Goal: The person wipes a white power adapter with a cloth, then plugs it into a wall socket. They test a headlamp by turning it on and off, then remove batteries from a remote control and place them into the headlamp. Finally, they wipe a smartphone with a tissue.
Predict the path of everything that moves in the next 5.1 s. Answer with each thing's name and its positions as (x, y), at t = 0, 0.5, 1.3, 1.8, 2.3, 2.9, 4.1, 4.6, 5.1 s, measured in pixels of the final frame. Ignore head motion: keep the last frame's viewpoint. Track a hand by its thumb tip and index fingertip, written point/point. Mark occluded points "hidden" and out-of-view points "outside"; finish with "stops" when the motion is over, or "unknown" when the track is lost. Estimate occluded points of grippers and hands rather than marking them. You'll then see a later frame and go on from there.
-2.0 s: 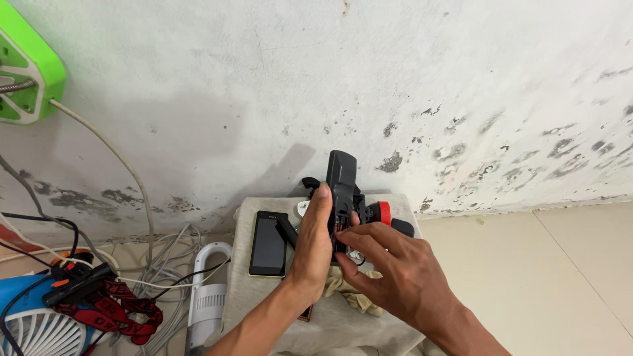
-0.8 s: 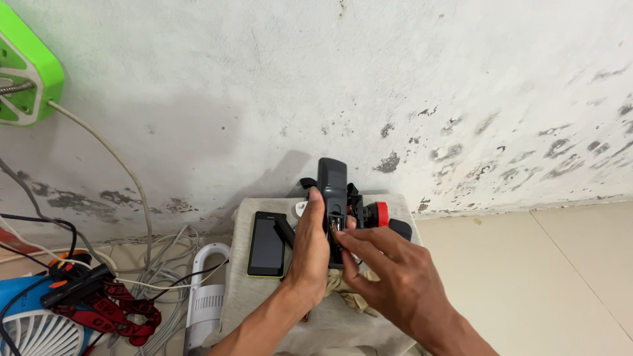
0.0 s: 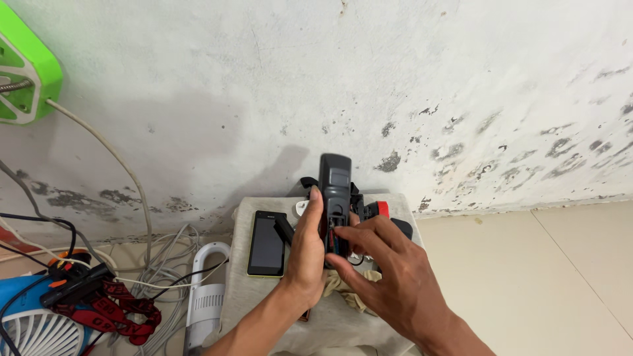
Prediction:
black remote control: (335, 206) (340, 190) (368, 194) (362, 187) (362, 192) (346, 184) (331, 202) (352, 213) (353, 207)
small battery: (339, 232) (351, 229) (358, 245) (364, 241) hidden hidden hidden hidden hidden
small battery: (334, 226) (334, 226) (334, 226) (334, 226) (334, 226) (334, 226) (334, 226) (346, 243) (357, 246)
left hand: (309, 193)/(349, 216) (310, 180)/(363, 200) (328, 191)/(372, 197) (330, 188)/(367, 205) (340, 195)/(367, 186) (344, 193)/(344, 180) (318, 199)/(346, 200) (337, 214)/(355, 199) (344, 203)/(347, 189)
right hand: (334, 264)/(340, 230) (356, 249)/(355, 215) (358, 262)/(359, 231) (360, 252)/(366, 229) (367, 230)/(362, 226) (375, 244)/(376, 231) (347, 214)/(342, 209) (357, 219)/(353, 218) (376, 222)/(358, 227)

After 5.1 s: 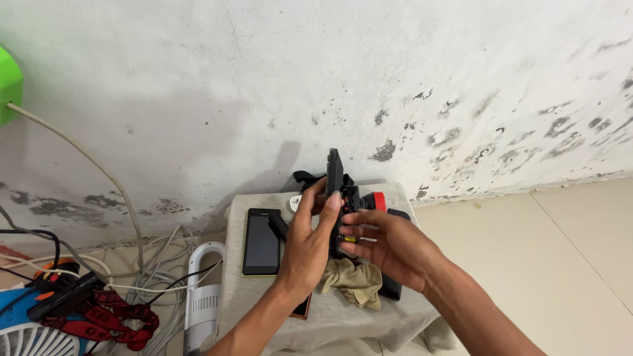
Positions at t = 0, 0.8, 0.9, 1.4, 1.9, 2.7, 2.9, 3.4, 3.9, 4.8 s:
black remote control: (335, 200) (331, 194) (350, 191) (427, 173) (396, 173) (378, 189) (389, 190) stops
small battery: (348, 238) (364, 237) stops
orange-edged smartphone: (302, 308) (302, 308) (302, 308) (302, 308) (302, 308) (302, 308) (293, 283) (284, 277) (292, 268) (274, 246)
beige cloth: (354, 282) (354, 282) (354, 282) (354, 282) (354, 282) (354, 282) (354, 282) (354, 282) (333, 274) (281, 188)
left hand: (331, 196)/(334, 182) (314, 185)/(345, 198) (338, 187)/(354, 188) (411, 222)/(395, 188) (301, 205)/(301, 193) (310, 310)/(268, 271) (310, 314)/(272, 264) (300, 309)/(259, 284) (292, 305)/(286, 269) (237, 212)/(295, 227)
right hand: (366, 213)/(349, 219) (387, 188)/(385, 195) (383, 188)/(376, 198) (426, 171)/(423, 172) (404, 171)/(423, 159) (394, 177)/(407, 184) (396, 170)/(418, 170) (335, 260)/(334, 246) (344, 284)/(332, 263) (289, 217)/(286, 186)

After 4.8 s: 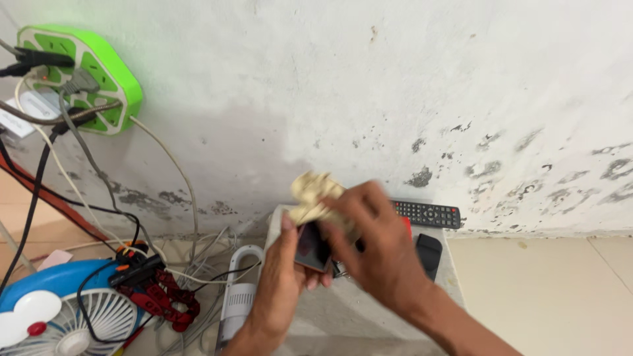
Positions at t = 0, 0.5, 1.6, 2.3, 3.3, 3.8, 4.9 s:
orange-edged smartphone: (313, 247) (327, 235) (291, 189) (288, 189) (354, 195) (389, 204) (285, 214)
beige cloth: (321, 200) (348, 192) (357, 214) (327, 288) stops
crumpled white tissue: (382, 267) (382, 267) (382, 267) (385, 261) (460, 323) (495, 352) (495, 352)
folded white tissue: hidden hidden hidden hidden (441, 289) (434, 281) (292, 217)
left hand: (282, 215)/(328, 235) (308, 215)/(348, 226) (297, 187)/(321, 196) (288, 183)/(316, 194) (330, 181)/(355, 194) (358, 193)/(386, 207) (241, 208)/(273, 204)
right hand: (325, 226)/(326, 199) (350, 213)/(355, 191) (359, 203)/(362, 217) (387, 268)/(393, 269) (502, 301)/(507, 304) (430, 290)/(437, 293) (279, 282)/(276, 227)

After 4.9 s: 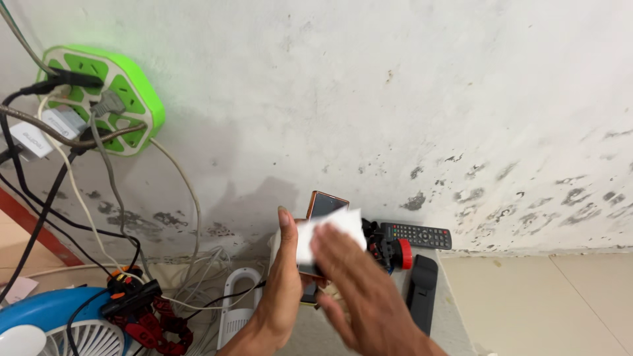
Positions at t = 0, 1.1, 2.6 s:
orange-edged smartphone: (321, 229) (306, 221) (373, 211)
folded white tissue: (331, 232) (318, 186) (409, 206)
left hand: (278, 223)/(294, 220) (273, 202)/(328, 212) (374, 215)/(345, 182)
right hand: (316, 295)/(314, 241) (305, 233)/(310, 191) (398, 232)/(377, 213)

